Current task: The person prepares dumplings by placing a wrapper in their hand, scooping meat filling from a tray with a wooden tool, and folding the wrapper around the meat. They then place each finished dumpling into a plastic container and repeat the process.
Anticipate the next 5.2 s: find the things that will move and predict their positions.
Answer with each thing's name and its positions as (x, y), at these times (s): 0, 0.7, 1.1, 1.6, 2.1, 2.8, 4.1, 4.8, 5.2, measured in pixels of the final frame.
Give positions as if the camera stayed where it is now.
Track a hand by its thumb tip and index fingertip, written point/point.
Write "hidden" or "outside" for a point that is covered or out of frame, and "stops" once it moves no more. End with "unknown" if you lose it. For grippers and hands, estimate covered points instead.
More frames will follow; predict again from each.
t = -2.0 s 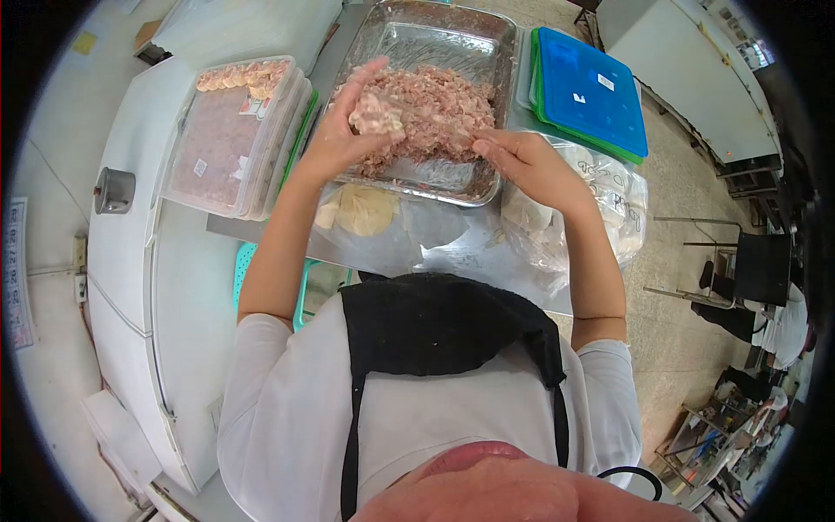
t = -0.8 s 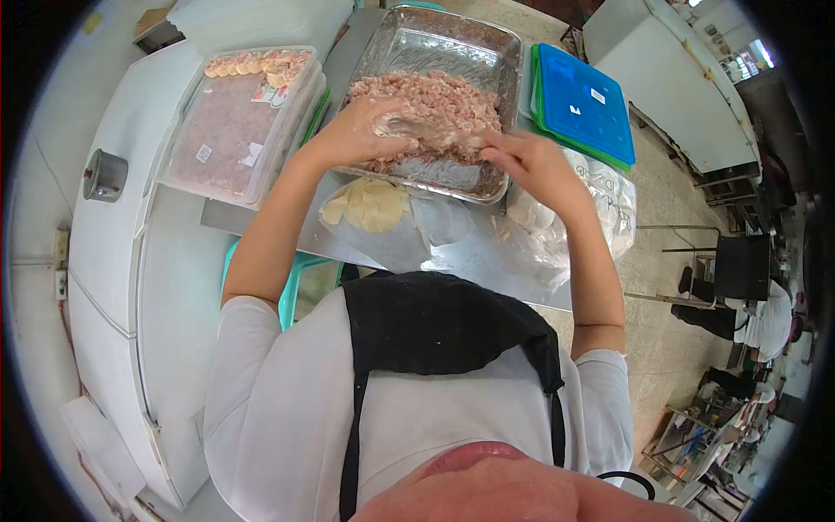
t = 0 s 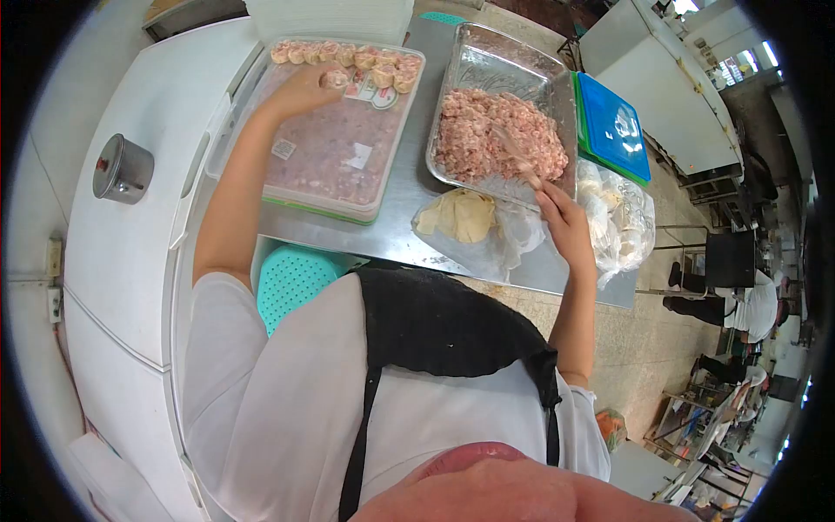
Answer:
wooden filling spatula: (521, 162) (573, 179) (567, 195) (568, 180) (527, 194) (519, 172) (578, 152) (574, 150) (574, 158)
dumpling wrapper with meat filling: (335, 80) (362, 73) stops
dumpling wrapper with meat filling: hidden hidden hidden (475, 215) (454, 175) (443, 131) (534, 135) (521, 137) (513, 139)
left hand: (343, 94)/(338, 69) (365, 80)/(364, 39) (486, 209)/(488, 193) (483, 214)/(477, 211) (441, 148)/(445, 148) (444, 113)/(445, 101) (559, 156)/(559, 127) (553, 155)/(544, 137) (535, 157)/(527, 134)
right hand: (538, 193)/(538, 181) (588, 179)/(592, 184) (574, 190)/(580, 194) (580, 178)/(581, 180) (540, 197)/(542, 201) (536, 177)/(536, 189) (606, 175)/(591, 166) (591, 168)/(586, 157) (601, 183)/(596, 165)

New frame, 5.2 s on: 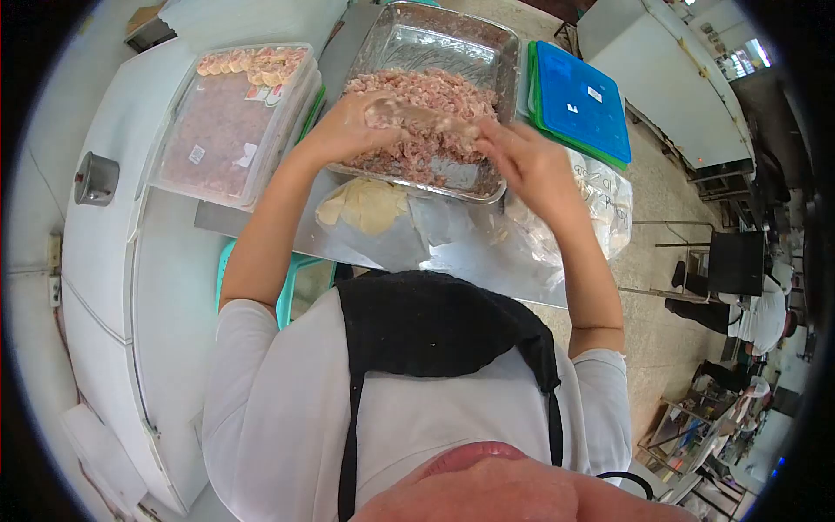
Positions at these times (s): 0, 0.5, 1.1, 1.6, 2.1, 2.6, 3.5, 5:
wooden filling spatula: (437, 124) (335, 124) (422, 169) (440, 177) (426, 177) (419, 172) (404, 133) (450, 124)
dumpling wrapper with meat filling: (384, 115) (272, 104) (239, 78) stops
dumpling wrapper with meat filling: hidden hidden hidden hidden (381, 206) (364, 197) (310, 105) (407, 117)
left hand: (396, 132)/(394, 107) (283, 125)/(290, 96) (239, 75)/(233, 41) (236, 80)/(238, 46) (372, 206)/(374, 196) (353, 194)/(355, 193) (313, 121)/(311, 106) (419, 119)/(428, 90)
right hand: (481, 152)/(478, 129) (364, 148)/(373, 127) (424, 202)/(424, 196) (459, 173)/(474, 180) (450, 183)/(453, 185) (442, 170)/(451, 179) (423, 139)/(425, 155) (489, 137)/(478, 122)

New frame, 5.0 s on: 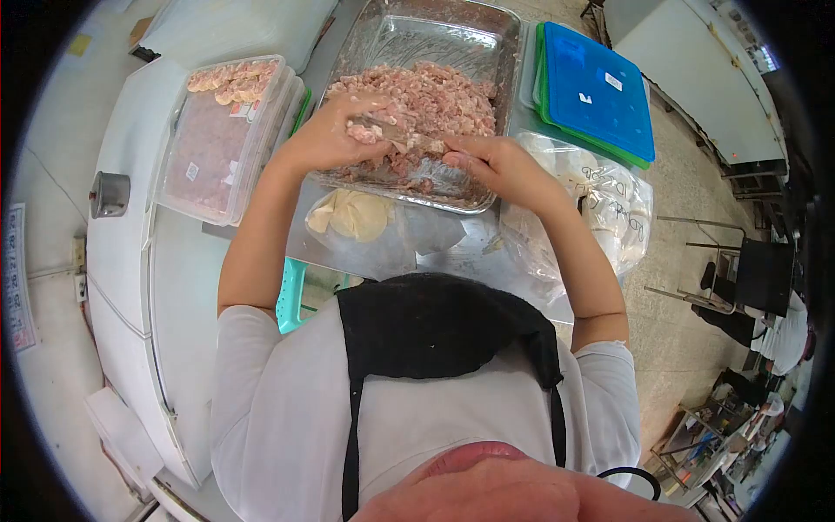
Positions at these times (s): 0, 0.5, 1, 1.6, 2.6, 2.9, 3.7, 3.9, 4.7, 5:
wooden filling spatula: (410, 138) (460, 128) (365, 153) (292, 151) (442, 171) (404, 197) (428, 178) (412, 190) (371, 175) (353, 164)
dumpling wrapper with meat filling: (367, 132) (362, 113) (340, 132) (202, 126) (210, 103) stops
dumpling wrapper with meat filling: hidden hidden hidden hidden hidden hidden (367, 220) (368, 215) (317, 221) (318, 196)
left hand: (378, 134)/(385, 100) (379, 136)/(373, 100) (348, 154)/(342, 104) (204, 150)/(204, 113) (202, 111)/(213, 93) (338, 146)/(347, 134) (362, 227)/(360, 219) (383, 216)/(381, 202) (311, 211)/(323, 219) (311, 189)/(324, 184)
right hand: (454, 150)/(446, 131) (492, 139)/(488, 129) (419, 175)/(421, 151) (303, 181)/(318, 152) (465, 177)/(481, 188) (431, 195)/(438, 198) (459, 178)/(466, 178) (430, 190)/(441, 189) (384, 175)/(397, 177) (365, 165)/(384, 184)

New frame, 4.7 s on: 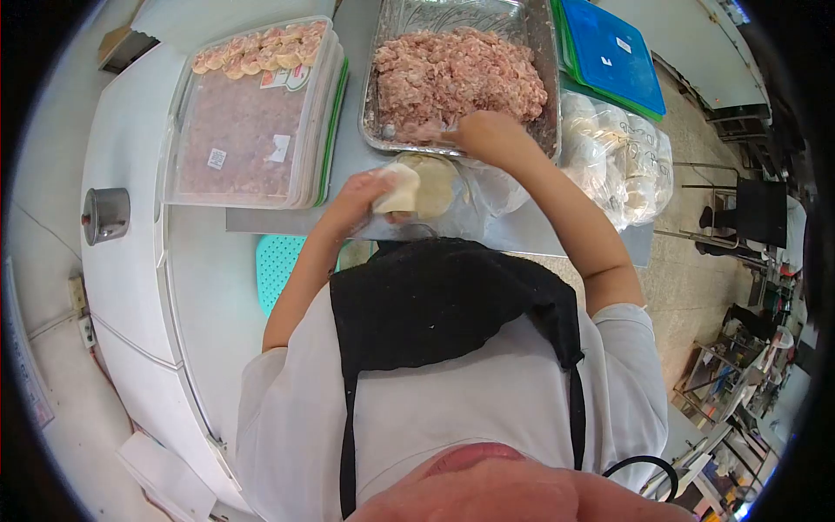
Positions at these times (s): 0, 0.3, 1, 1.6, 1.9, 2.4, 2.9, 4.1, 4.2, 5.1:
wooden filling spatula: (445, 136) (440, 123) (522, 94) (528, 86) (513, 90) (547, 98) (379, 118) (464, 147) (464, 148) (542, 127)
dumpling wrapper with meat filling: (397, 188) (402, 160) (455, 72) (477, 76) (459, 81) (457, 89) (336, 91) (221, 68) stops
left hand: (390, 177)/(403, 185) (396, 152)/(404, 146) (403, 37)/(442, 41) (499, 97)/(494, 59) (479, 99)/(466, 78) (481, 101)/(473, 57) (362, 126)/(351, 86) (231, 62)/(216, 27) (229, 68)/(225, 32) (438, 200)/(434, 189)
right hand: (462, 134)/(471, 137) (458, 123)/(472, 142) (568, 119)/(560, 103) (572, 114)/(554, 106) (544, 101)/(528, 89) (573, 119)/(568, 107) (457, 139)/(456, 108) (476, 187)/(481, 168) (482, 176)/(485, 166) (572, 139)/(572, 139)

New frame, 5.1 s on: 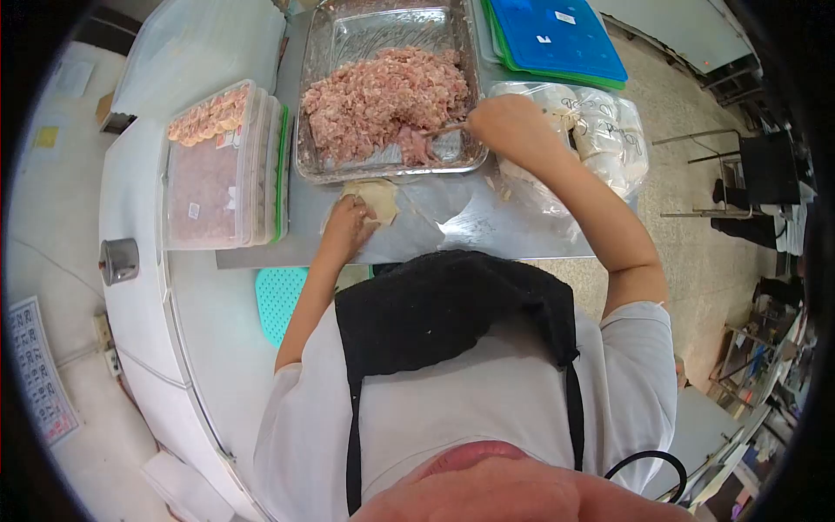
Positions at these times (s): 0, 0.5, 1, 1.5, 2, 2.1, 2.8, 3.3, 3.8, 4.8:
wooden filling spatula: (449, 128) (438, 147) (430, 162) (377, 111) (367, 117) (346, 114) (419, 101) (408, 98) (400, 113) (204, 188)
dumpling wrapper with meat filling: (373, 201) (345, 193) (308, 153) (320, 111) (311, 112) (310, 116) (354, 98) (358, 104) (360, 105) (193, 186)
left hand: (375, 222)/(371, 212) (321, 181)/(332, 172) (312, 156)/(310, 143) (314, 106)/(309, 98) (268, 104)/(302, 85) (261, 103)/(299, 86) (380, 105)/(366, 60) (376, 107)/(370, 100) (387, 123)/(380, 85) (209, 200)/(207, 177)
right hand: (484, 131)/(487, 132) (454, 152)/(459, 150) (444, 161)/(464, 163) (379, 107)/(382, 132) (402, 131)/(403, 114) (383, 128)/(383, 112) (445, 108)/(438, 106) (449, 104)/(434, 93) (448, 120)/(437, 109) (231, 199)/(234, 178)

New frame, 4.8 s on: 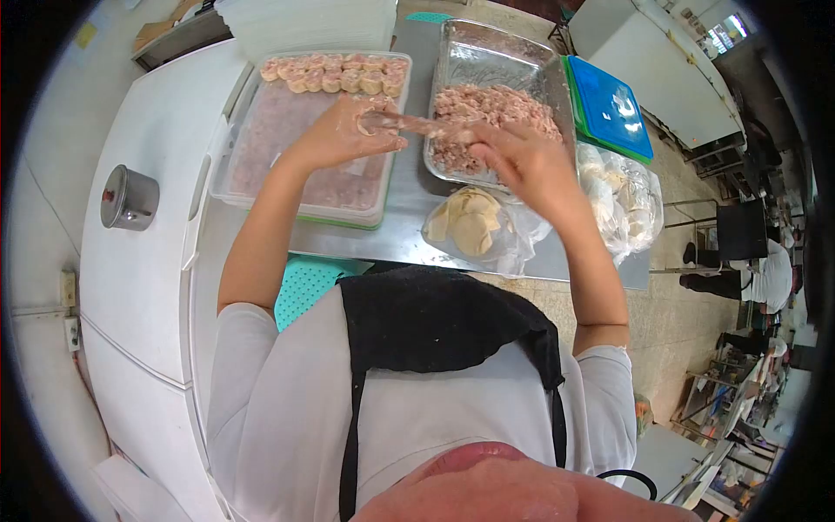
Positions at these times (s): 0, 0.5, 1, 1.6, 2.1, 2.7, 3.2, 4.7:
wooden filling spatula: (424, 127) (376, 119) (523, 175) (550, 174) (552, 162) (547, 191) (555, 178) (532, 134)
dumpling wrapper with meat filling: (374, 120) (312, 111) (276, 83) (284, 82) stops
dumpling wrapper with meat filling: hidden hidden hidden hidden (486, 214) (489, 211) (479, 213) (474, 123)
left hand: (399, 144)/(393, 120) (328, 133)/(329, 105) (280, 85)/(270, 52) (301, 77)/(304, 38) (493, 225)/(492, 215) (484, 225)/(484, 210) (486, 204)/(485, 195) (444, 93)/(474, 89)
right hand: (477, 152)/(475, 134) (416, 139)/(419, 121) (528, 199)/(530, 188) (572, 179)/(583, 185) (575, 161)/(578, 164) (563, 193)/(568, 194) (575, 177)/(577, 178) (560, 155)/(556, 144)

